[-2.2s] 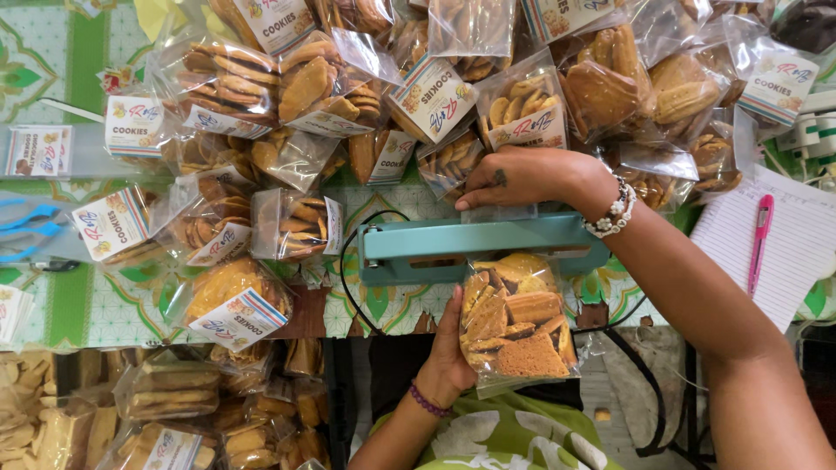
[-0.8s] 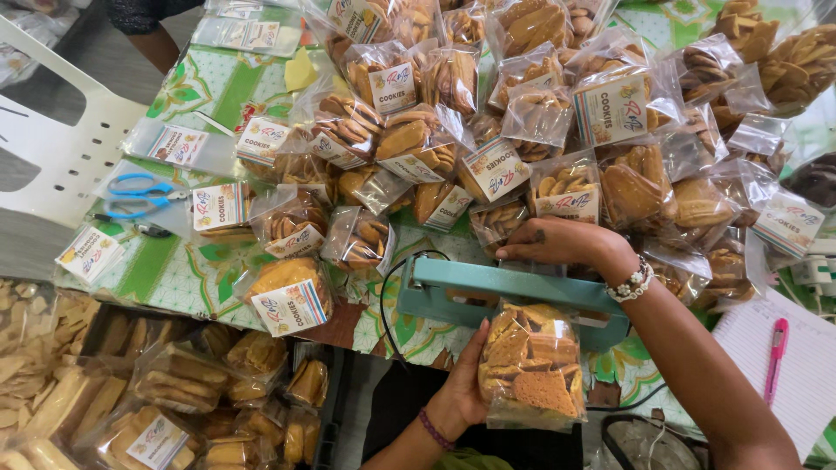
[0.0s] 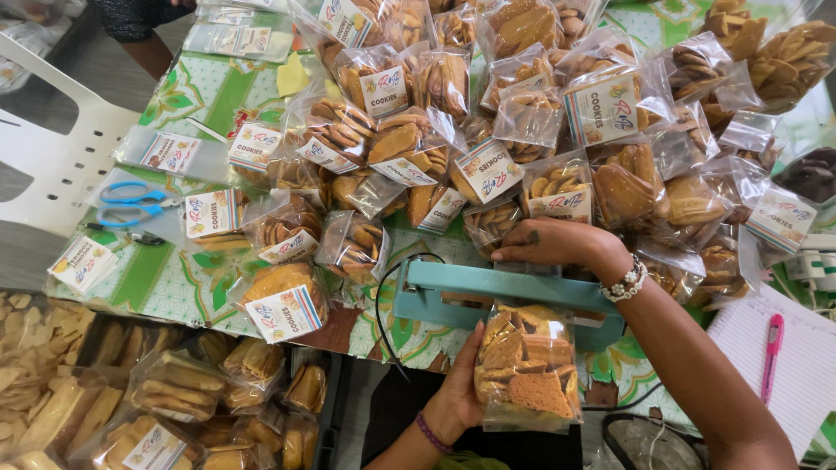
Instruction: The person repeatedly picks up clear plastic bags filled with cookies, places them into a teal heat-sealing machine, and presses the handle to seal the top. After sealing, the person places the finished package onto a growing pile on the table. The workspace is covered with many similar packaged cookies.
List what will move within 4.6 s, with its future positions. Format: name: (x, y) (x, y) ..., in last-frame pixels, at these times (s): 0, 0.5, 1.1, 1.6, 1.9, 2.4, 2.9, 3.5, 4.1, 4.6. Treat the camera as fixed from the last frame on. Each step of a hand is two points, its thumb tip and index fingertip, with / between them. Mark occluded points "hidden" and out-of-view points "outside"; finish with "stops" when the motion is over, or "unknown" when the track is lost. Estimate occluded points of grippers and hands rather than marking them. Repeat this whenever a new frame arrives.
clear bag of brown cookie pieces: (528, 367) (516, 379) (514, 399) (484, 361) (485, 361) (484, 355) (482, 347) (487, 332) (612, 341) (530, 50)
left hand: (479, 321)/(521, 332) (469, 338)/(513, 346) (458, 402)/(518, 340) (459, 364)/(461, 351) (449, 374)/(458, 360) (449, 385)/(428, 367) (445, 382)/(414, 369) (457, 419)/(458, 340) (493, 462)/(520, 331) (534, 82)/(519, 48)
right hand: (496, 259)/(507, 258) (500, 256)/(498, 245) (528, 377)/(526, 363) (481, 360)/(473, 351) (478, 363)/(481, 356) (495, 371)/(507, 360) (507, 359)/(518, 356) (496, 408)/(479, 339) (576, 381)/(637, 308) unknown

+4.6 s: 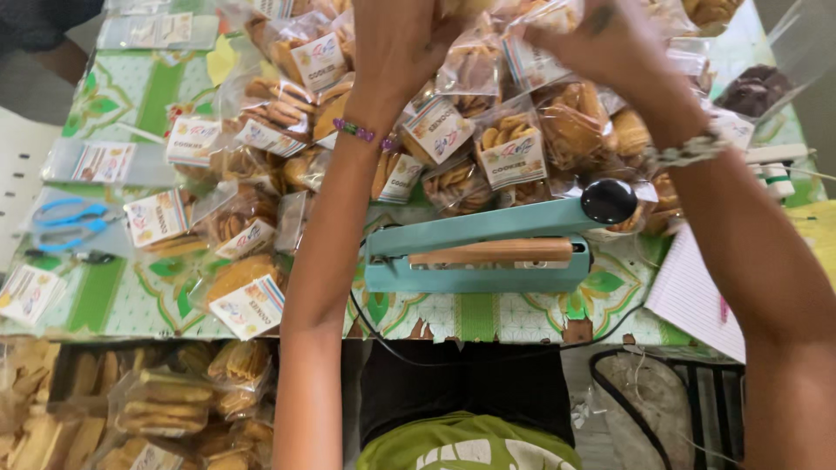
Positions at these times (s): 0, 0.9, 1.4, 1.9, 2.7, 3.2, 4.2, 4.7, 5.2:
clear bag of brown cookie pieces: (464, 10) (407, 65) (407, 65) (407, 65) hidden hidden hidden hidden hidden
clear bag of yellow cookie pieces: hidden outside (631, 38) (574, 210) (484, 317) (491, 325) (492, 340) (487, 330) (486, 330)
left hand: (462, 33)/outside (560, 113)/(585, 29) (578, 55)/outside (557, 282)/(518, 141) (491, 376)/(437, 269) (434, 311)/(449, 277) (468, 299)/(465, 293) (466, 330)/(463, 301) (463, 339)/(477, 316)

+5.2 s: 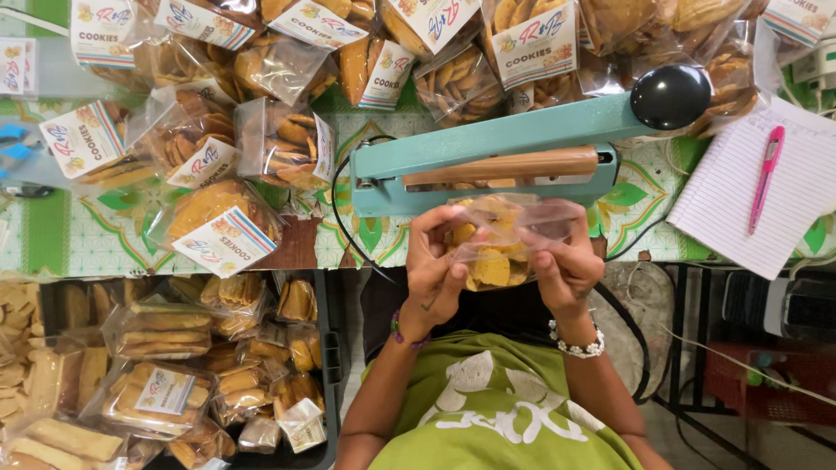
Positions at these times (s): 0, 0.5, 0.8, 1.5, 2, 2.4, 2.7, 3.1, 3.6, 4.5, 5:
clear bag of yellow cookie pieces: (494, 245) (501, 242) (501, 242) (498, 250) (491, 251) (492, 252) (493, 254) (491, 255) (493, 272) (508, 244) (501, 242)
left hand: (467, 260)/(484, 230) (478, 242)/(474, 232) (478, 233)/(466, 232) (477, 235)/(427, 221) (472, 241)/(432, 206) (503, 262)/(498, 232) (484, 247)/(458, 215) (482, 238)/(457, 195) (470, 301)/(460, 218) (449, 228)/(493, 224) (446, 229)/(491, 226)
right hand: (535, 251)/(524, 230) (533, 248)/(541, 230) (531, 237)/(542, 230) (538, 233)/(534, 151) (525, 223)/(525, 224) (525, 235)/(532, 228) (527, 240)/(534, 233) (524, 241)/(534, 224) (521, 298)/(529, 292) (522, 165)/(521, 152) (497, 162)/(492, 81)

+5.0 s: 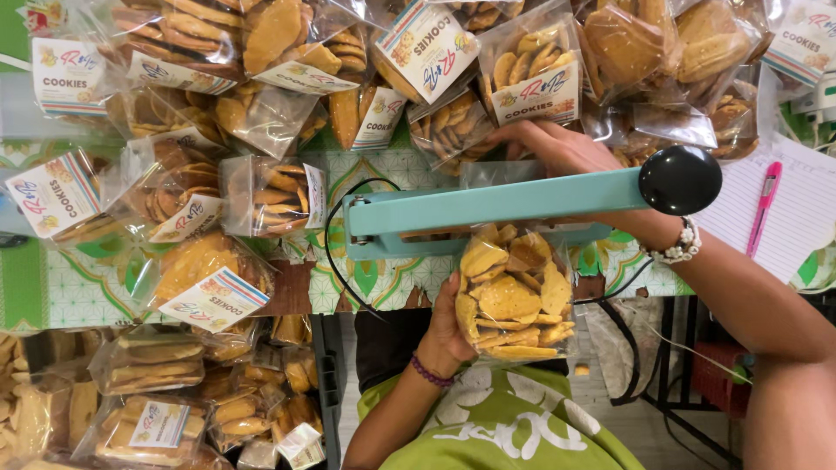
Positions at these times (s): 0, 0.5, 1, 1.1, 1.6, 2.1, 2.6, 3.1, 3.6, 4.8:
left hand: (455, 273)/(500, 264) (451, 272)/(497, 262) (453, 273)/(505, 265) (451, 272)/(502, 265) (450, 269)/(498, 262) (453, 265)/(500, 258) (455, 262)/(499, 255) (455, 262)/(501, 255) (455, 260)/(501, 253) (447, 262)/(487, 253)
right hand: (509, 216)/(500, 134) (707, 92)/(675, 93) (569, 156)/(554, 149) (557, 163)/(546, 157) (555, 163)/(540, 148) (556, 162)/(538, 144) (562, 161)/(539, 145) (562, 160)/(540, 145) (563, 162)/(541, 146) (560, 171)/(535, 136)

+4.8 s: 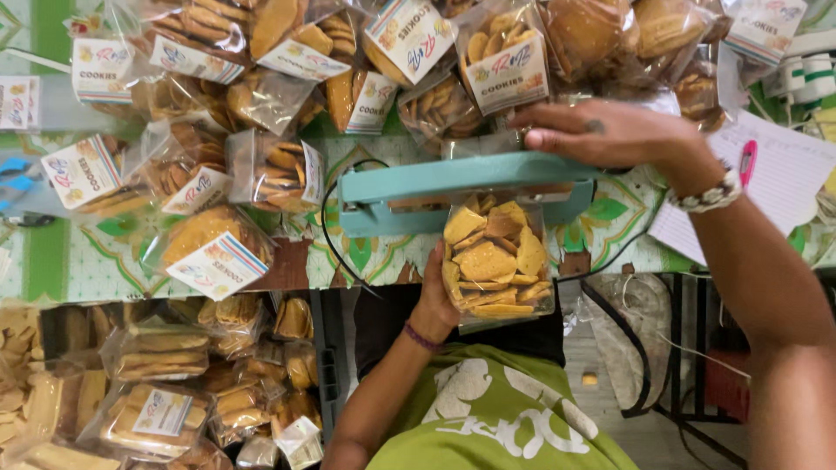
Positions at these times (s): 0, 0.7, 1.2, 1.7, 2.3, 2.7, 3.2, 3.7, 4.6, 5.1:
teal heat sealer: (466, 191) (486, 187) stops
clear bag of yellow cookie pieces: (496, 258) (472, 311) (464, 277) (442, 288) (437, 272) (448, 248) (358, 149) outside outside outside
left hand: (440, 244)/(478, 237) (406, 350)/(472, 217) (445, 271)/(437, 266) (428, 292)/(399, 283) (420, 320)/(398, 272) (466, 322)/(431, 240) (417, 219)/(275, 114) outside outside outside
right hand: (533, 140)/(515, 115) (517, 306)/(515, 300) (489, 257)/(493, 248) (483, 264)/(490, 247) (526, 254)/(507, 228) (459, 294)/(465, 213) (465, 249)/(470, 38) outside outside unknown

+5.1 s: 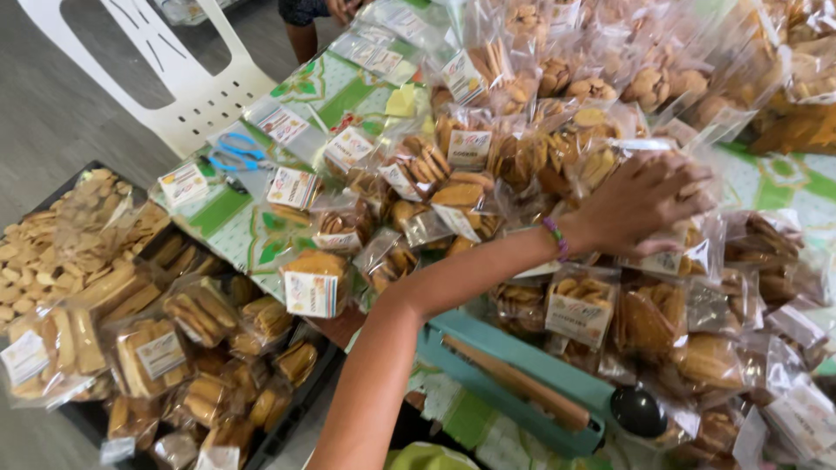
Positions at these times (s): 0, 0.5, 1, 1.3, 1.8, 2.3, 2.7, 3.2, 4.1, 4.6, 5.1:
clear bag of golden cookies: (761, 302) (638, 350) (550, 411) (517, 419) (509, 434) (509, 431) (509, 432) (507, 415) (508, 411) stops
left hand: (679, 243)/(712, 193) (591, 384)/(613, 289) outside/(529, 353) outside/(511, 362) (472, 387)/(509, 375) (507, 387)/(516, 378) (506, 394)/(511, 384) (500, 366)/(508, 357) (493, 403)/(505, 391) (501, 391)/(501, 383) (500, 388)/(480, 386)

